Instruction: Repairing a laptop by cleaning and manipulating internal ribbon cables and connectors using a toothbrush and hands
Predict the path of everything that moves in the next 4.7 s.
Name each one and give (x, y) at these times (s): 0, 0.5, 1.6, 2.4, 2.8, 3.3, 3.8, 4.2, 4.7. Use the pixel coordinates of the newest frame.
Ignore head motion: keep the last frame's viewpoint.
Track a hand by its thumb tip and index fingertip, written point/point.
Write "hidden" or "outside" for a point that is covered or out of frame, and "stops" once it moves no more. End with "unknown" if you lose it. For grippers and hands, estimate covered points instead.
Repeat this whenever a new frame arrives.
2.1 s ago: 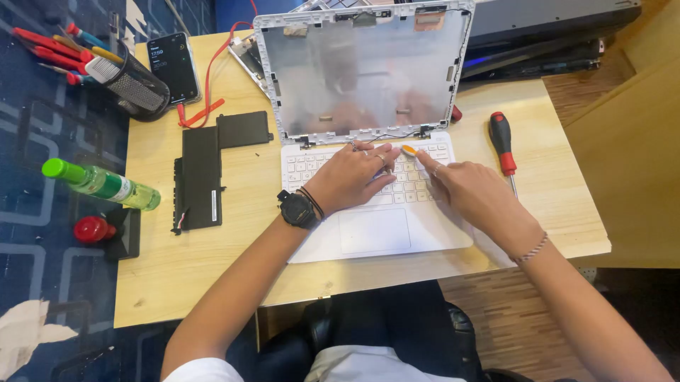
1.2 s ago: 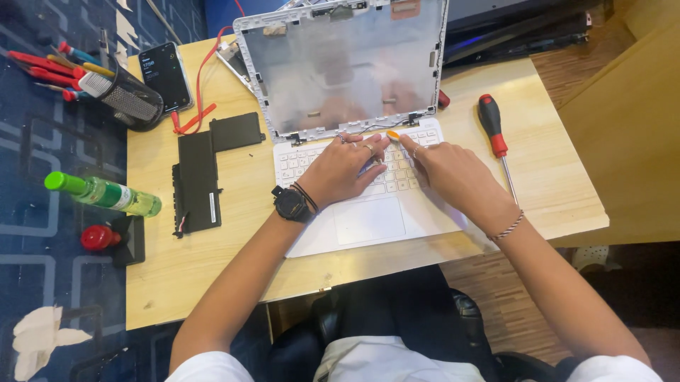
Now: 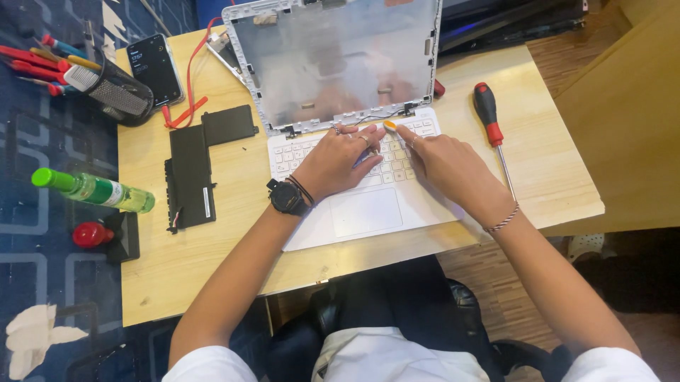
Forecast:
orange and white toothbrush: (396, 133) (384, 134) (351, 119) (354, 114) (350, 133) (406, 112) (411, 105) (403, 105) (406, 101)
left hand: (383, 159)/(374, 154) (362, 126)/(367, 120) (333, 104)/(352, 103) (337, 106)/(354, 107) (334, 105)/(345, 107) (373, 132)/(379, 132) (365, 132)/(367, 126) (364, 135)/(364, 132) (363, 139)/(364, 138)
right hand: (416, 152)/(401, 130) (396, 156)/(386, 129) (364, 150)/(359, 120) (365, 148)/(362, 119) (361, 164)/(356, 134) (380, 133)/(385, 127) (404, 123)/(405, 120) (396, 131)/(396, 128) (393, 130)/(397, 123)

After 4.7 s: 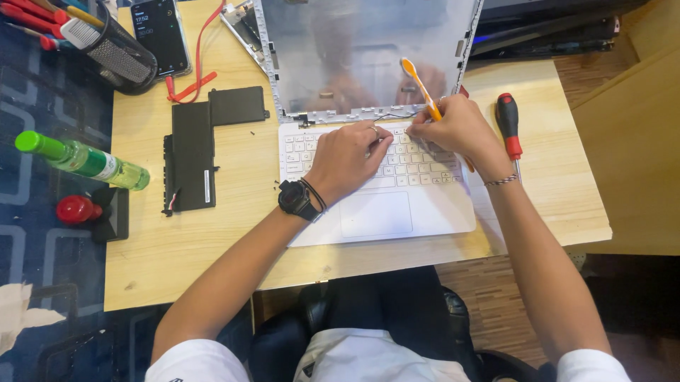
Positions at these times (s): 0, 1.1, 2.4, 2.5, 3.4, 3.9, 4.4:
orange and white toothbrush: (430, 104) (412, 137) (420, 134) (417, 135) (415, 130) (413, 117) (413, 113)
left hand: (385, 140)/(385, 139) (387, 145)/(385, 141) (408, 158)/(405, 134) (407, 156)/(404, 134) (402, 152)/(402, 133) stops
right hand: (413, 133)/(417, 126) (421, 148)/(414, 133) (423, 146)/(423, 133) (422, 147)/(421, 132) (416, 140)/(419, 130) (419, 134)/(423, 123) (417, 134)/(426, 128)

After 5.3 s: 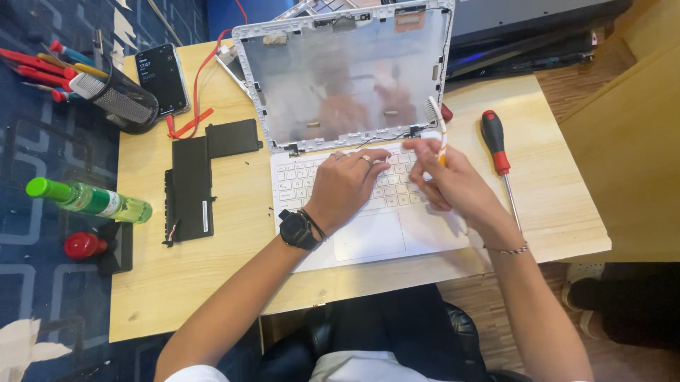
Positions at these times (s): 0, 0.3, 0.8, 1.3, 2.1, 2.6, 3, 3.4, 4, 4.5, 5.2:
orange and white toothbrush: (443, 138) (437, 150) (421, 156) (411, 155) (414, 159) (417, 163) (413, 155) (423, 158) (418, 155) (421, 157) (414, 152)
left hand: (388, 164)/(382, 162) (396, 178)/(389, 172) stops
right hand: (419, 143)/(405, 146) (433, 158)/(438, 185) (437, 185)/(430, 153) (432, 184)/(416, 155) (433, 186)/(420, 163) (435, 187)/(427, 172) (435, 174)/(420, 159) (447, 179)/(429, 163) (441, 175)/(424, 158) (447, 174)/(422, 153) (441, 167)/(415, 149)

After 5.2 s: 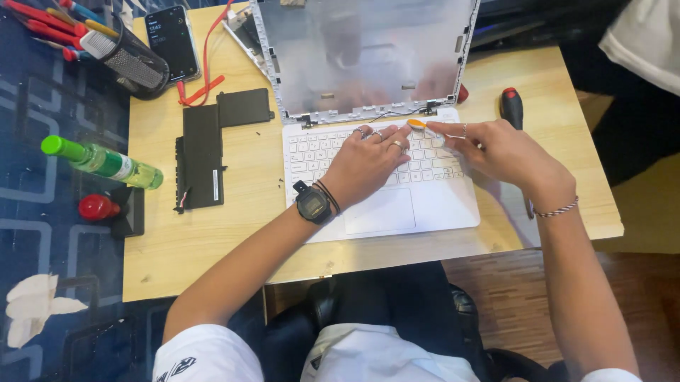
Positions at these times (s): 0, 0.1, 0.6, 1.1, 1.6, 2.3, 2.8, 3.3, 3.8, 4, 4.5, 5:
orange and white toothbrush: (427, 128) (438, 131) (431, 131) (427, 128) (426, 127) (435, 133) (450, 125) (429, 104) (440, 94) (432, 98) (432, 87) (432, 87)
left hand: (407, 160)/(399, 149) (406, 159)/(398, 148) (407, 160)/(398, 149) (408, 158)/(400, 147) (408, 158)/(400, 147) (409, 157)/(400, 146) (405, 145)/(393, 141) (397, 128)/(402, 130) (393, 123)/(399, 121) (394, 124)/(399, 125) (396, 127)/(399, 133) (398, 129)/(398, 136)
right hand: (454, 145)/(428, 125) (469, 148)/(439, 128) (459, 149)/(433, 129) (450, 146)/(433, 131) (450, 148)/(433, 130) (457, 152)/(439, 133) (436, 147)/(444, 117) (409, 128)/(410, 126) (433, 120)/(430, 120) (430, 125)/(431, 120) (422, 124)/(431, 121) (420, 128)/(432, 129)

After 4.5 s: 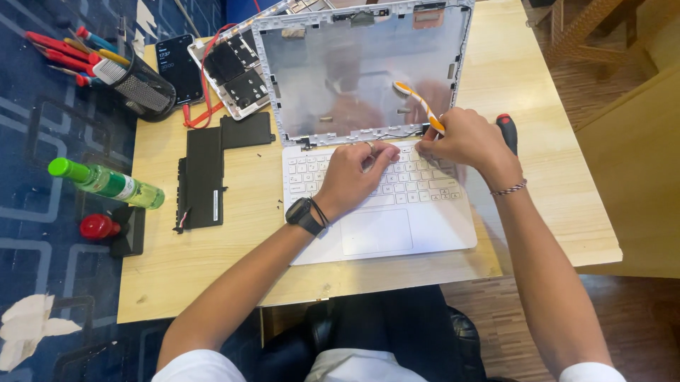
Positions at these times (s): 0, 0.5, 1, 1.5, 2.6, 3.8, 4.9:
orange and white toothbrush: (429, 112) (429, 113) (451, 118) (426, 143) (457, 144) (440, 156) (429, 151)
left hand: (393, 151)/(396, 156) (395, 153)/(396, 160) (408, 181)/(413, 158) (409, 180)/(412, 156) (400, 164)/(406, 151) (409, 180)/(407, 172) (408, 178)/(408, 170)
right hand: (420, 147)/(428, 145) (418, 151)/(430, 152) (437, 141)/(435, 143) (435, 160)/(433, 150) (403, 156)/(406, 157) (465, 183)/(445, 154) (459, 171)/(432, 149)

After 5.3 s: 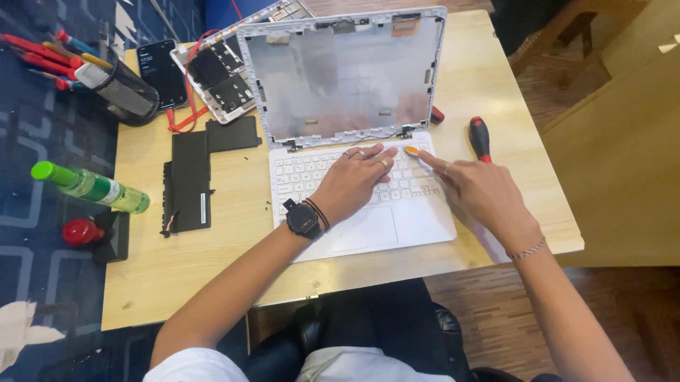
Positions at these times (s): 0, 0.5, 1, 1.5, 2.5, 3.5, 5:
orange and white toothbrush: (420, 156) (423, 151) (409, 144) (424, 121) (421, 108) (413, 141) (431, 157)
left hand: (391, 176)/(387, 169) (394, 178)/(382, 175) (387, 161)/(388, 160) (378, 148)/(384, 150) (378, 153)/(386, 151) (391, 175)/(394, 166) (387, 168)/(384, 166)
right hand: (441, 176)/(420, 156) (432, 174)/(428, 145) (392, 165)/(391, 160) (416, 148)/(414, 143) (412, 147)/(418, 148) (418, 157)/(422, 153) (404, 162)/(398, 181)

